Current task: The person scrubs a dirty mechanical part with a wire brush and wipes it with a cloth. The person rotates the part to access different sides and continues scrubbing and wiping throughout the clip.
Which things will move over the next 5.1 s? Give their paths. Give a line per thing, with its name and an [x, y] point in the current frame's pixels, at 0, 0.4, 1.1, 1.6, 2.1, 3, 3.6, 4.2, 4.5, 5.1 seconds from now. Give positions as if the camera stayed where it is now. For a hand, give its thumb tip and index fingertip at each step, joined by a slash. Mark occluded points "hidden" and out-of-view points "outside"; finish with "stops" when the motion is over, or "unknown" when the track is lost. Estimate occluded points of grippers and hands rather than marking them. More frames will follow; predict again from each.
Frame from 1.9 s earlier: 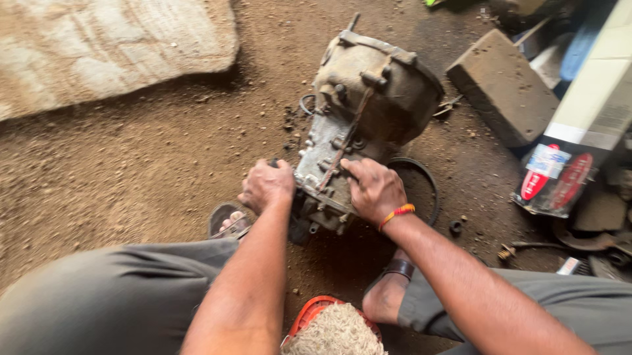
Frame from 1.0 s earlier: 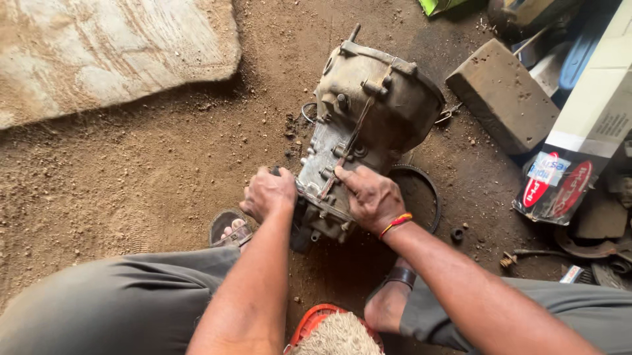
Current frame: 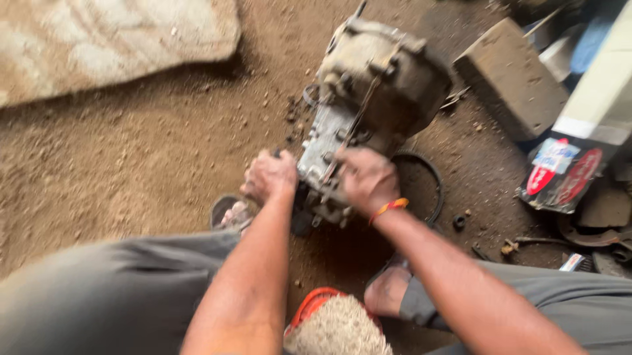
long flat metal scraper blade: [478, 252] [471, 248] [460, 241] [441, 202] [424, 167] [421, 174] [419, 173] [422, 173] [416, 190] [431, 187]
right hand: [348, 168]/[336, 156] [343, 164]/[332, 159] [355, 168]/[357, 158] [341, 155]/[341, 158] [339, 154]/[338, 157] [342, 170]/[348, 168] [339, 170]/[341, 164] [341, 170]/[344, 168] [336, 175]/[341, 171] [352, 164]/[351, 154]

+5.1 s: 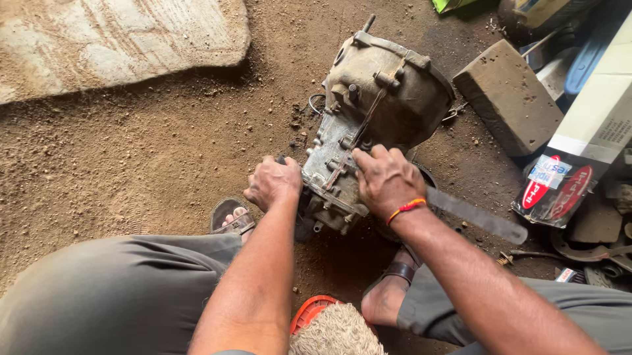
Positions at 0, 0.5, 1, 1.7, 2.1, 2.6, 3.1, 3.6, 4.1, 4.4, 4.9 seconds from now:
long flat metal scraper blade: [436, 199] [434, 191] [424, 196] [436, 231] [365, 149] hidden hidden hidden [435, 237] [419, 135] [431, 81]
left hand: [287, 160]/[278, 168] [290, 158]/[278, 165] [290, 158]/[277, 165] [285, 159]/[274, 167] [285, 163]/[277, 172] [286, 161]/[276, 169] [284, 160]/[270, 165] [285, 158]/[276, 167] [285, 157]/[273, 165] [283, 161]/[269, 166] [278, 160]/[266, 166]
right hand: [360, 173]/[359, 163] [361, 169]/[355, 168] [354, 167]/[347, 161] [353, 202]/[350, 185] [368, 159]/[368, 140] [365, 166]/[358, 154] [364, 162]/[354, 155] [352, 184]/[339, 173] [349, 203]/[335, 185] [395, 139]/[422, 124] [413, 91]/[430, 76]

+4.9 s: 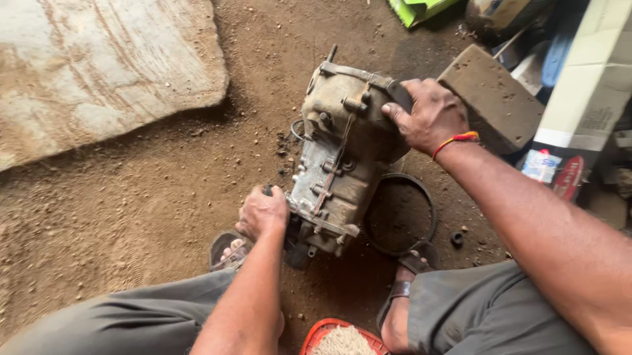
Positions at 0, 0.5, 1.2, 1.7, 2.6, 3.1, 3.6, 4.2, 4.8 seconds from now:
dirty metal gearbox housing: [343, 151] [364, 156] [370, 153] [371, 152] [373, 152] [373, 150] [373, 148] [378, 151] [372, 150]
long flat metal scraper blade: [400, 96] [415, 96] [424, 90] [424, 92] [426, 92] [426, 92] [427, 91] [431, 91] [423, 91]
dark cloth rag: [268, 190] [340, 126] [320, 315] [357, 172] [385, 219] [357, 171] [356, 174] [320, 189] [296, 201]
left hand: [274, 189]/[265, 195] [344, 137]/[340, 114] [324, 289]/[318, 281] [344, 190]/[353, 155] [373, 254]/[383, 245] [354, 170]/[334, 162] [350, 191]/[345, 178] [312, 202]/[305, 191] [298, 204]/[284, 195]
right hand: [384, 108]/[400, 91] [398, 113]/[420, 101] [411, 105]/[425, 89] [410, 107]/[428, 89] [411, 106]/[429, 88] [412, 107]/[428, 90] [410, 105]/[428, 88] [416, 104]/[429, 87] [411, 106]/[425, 93]

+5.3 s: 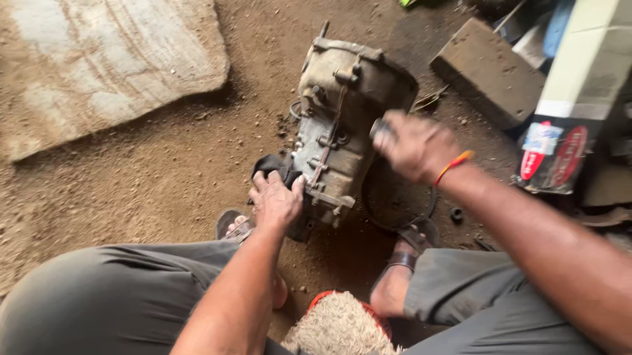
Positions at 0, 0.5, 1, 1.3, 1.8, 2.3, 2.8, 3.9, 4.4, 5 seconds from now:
long flat metal scraper blade: [381, 128] [441, 191] [424, 178] [435, 180] [429, 173] [415, 169] [416, 170] [438, 179] [436, 182] [410, 174]
left hand: [304, 181]/[278, 173] [317, 205]/[266, 170] stops
right hand: [375, 137]/[386, 120] [362, 178]/[361, 163] [350, 166]/[340, 158] [360, 168]/[353, 162] [353, 162]/[349, 158] [345, 160]/[342, 158] [346, 163]/[339, 158] [365, 175]/[356, 168] [361, 170]/[354, 164] [343, 164]/[340, 161]

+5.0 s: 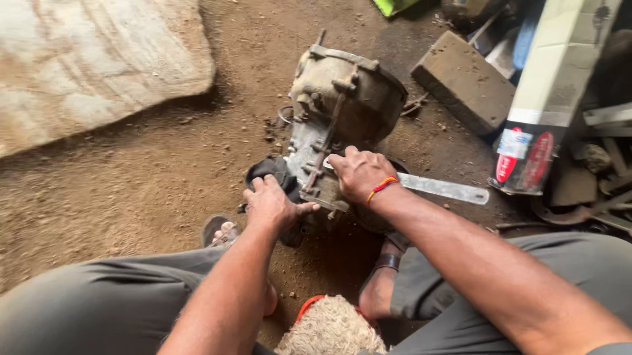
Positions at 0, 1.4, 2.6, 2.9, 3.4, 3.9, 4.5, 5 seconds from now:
long flat metal scraper blade: [407, 181] [347, 174] hidden hidden [423, 212] [346, 172] [340, 181] [344, 183]
right hand: [342, 170]/[338, 166] [359, 187]/[359, 174] [353, 188]/[351, 175] [337, 176]/[337, 167] [345, 181]/[346, 173] [366, 185]/[354, 168] [355, 190]/[346, 180] [360, 190]/[349, 178]

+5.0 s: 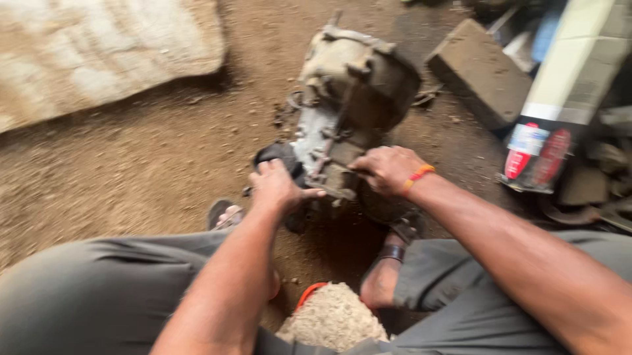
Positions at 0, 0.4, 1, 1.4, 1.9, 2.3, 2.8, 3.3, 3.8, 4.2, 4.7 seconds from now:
long flat metal scraper blade: [350, 172] [345, 173] [346, 174] [423, 187] [420, 183] [418, 203] [414, 194] [420, 195] [406, 201] [340, 171] [352, 243]
right hand: [365, 179]/[354, 167] [359, 182]/[353, 172] [356, 180]/[350, 170] [344, 178]/[342, 170] [340, 174]/[338, 167] [340, 189]/[336, 180] [339, 173]/[338, 165] [346, 178]/[345, 172] [339, 178]/[338, 168] [337, 176]/[340, 166] [336, 172]/[335, 177]

